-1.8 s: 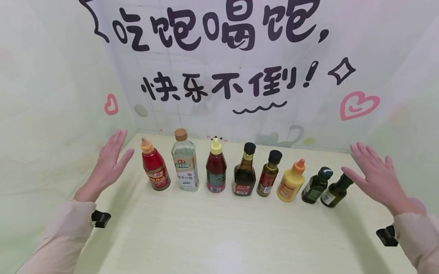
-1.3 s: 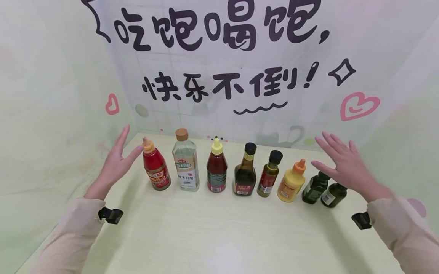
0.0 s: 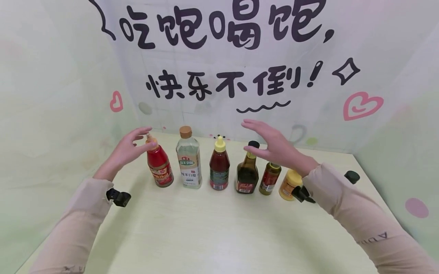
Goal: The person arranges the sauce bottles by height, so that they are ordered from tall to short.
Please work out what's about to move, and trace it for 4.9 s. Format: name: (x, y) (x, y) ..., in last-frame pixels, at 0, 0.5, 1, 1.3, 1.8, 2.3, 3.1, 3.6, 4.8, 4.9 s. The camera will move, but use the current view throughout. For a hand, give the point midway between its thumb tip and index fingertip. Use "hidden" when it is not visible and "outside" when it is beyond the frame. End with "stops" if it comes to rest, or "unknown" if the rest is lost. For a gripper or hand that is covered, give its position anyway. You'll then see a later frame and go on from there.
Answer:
left hand: (153, 135) (155, 136) (157, 138) (158, 141) (160, 142) (160, 142) (161, 144) stops
right hand: (244, 137) (219, 136) (200, 135) (192, 133) (185, 132) (183, 132) (184, 132) (183, 132) (181, 136) (181, 136)

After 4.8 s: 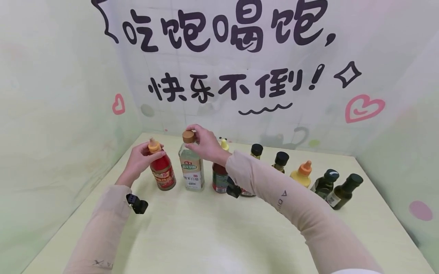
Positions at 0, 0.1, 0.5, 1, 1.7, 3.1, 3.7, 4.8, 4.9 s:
clear white vinegar bottle with brown cap: (192, 163) (192, 163) (191, 152) (190, 143) stops
right hand: (185, 138) (186, 137) (186, 125) (185, 116) (183, 115) (181, 116) (181, 115) (194, 105) (197, 105)

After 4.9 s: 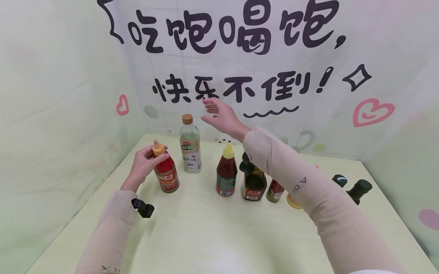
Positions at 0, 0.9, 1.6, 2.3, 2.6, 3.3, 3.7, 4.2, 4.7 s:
red squeeze bottle with orange cap: (165, 169) (165, 169) (164, 169) (165, 169) (165, 169) (164, 169) (164, 170) (174, 168) (186, 167)
left hand: (166, 150) (165, 150) (166, 150) (166, 150) (165, 152) (161, 153) (164, 152) (173, 148) (188, 147)
right hand: (202, 108) (249, 122) (258, 142) (259, 152) stops

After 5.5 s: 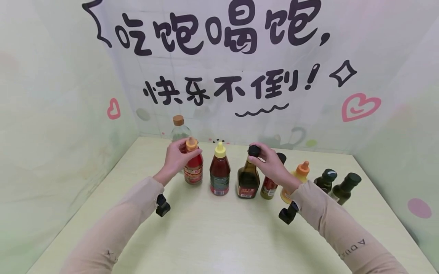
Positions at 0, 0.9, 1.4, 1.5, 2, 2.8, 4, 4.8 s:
red squeeze bottle with orange cap: (193, 162) (202, 156) (205, 155) (206, 155) stops
left hand: (199, 146) (208, 137) (211, 136) stops

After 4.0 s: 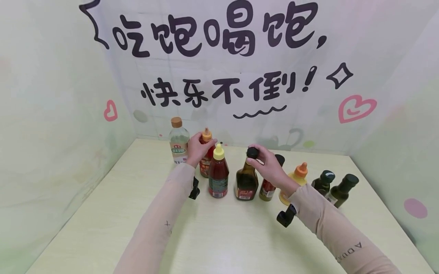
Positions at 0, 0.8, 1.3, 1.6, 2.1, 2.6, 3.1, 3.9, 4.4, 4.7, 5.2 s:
left hand: (212, 137) (211, 136) (208, 134) (206, 134) (206, 138) (218, 149) (223, 154) (223, 154) (223, 153) (224, 153) (228, 153)

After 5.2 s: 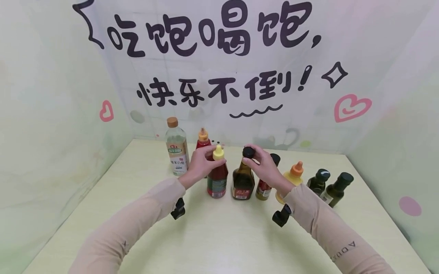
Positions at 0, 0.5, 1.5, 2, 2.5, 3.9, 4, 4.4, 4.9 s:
dark red squeeze bottle with yellow cap: (217, 174) (225, 163) (225, 156) stops
left hand: (224, 153) (233, 142) (232, 135) stops

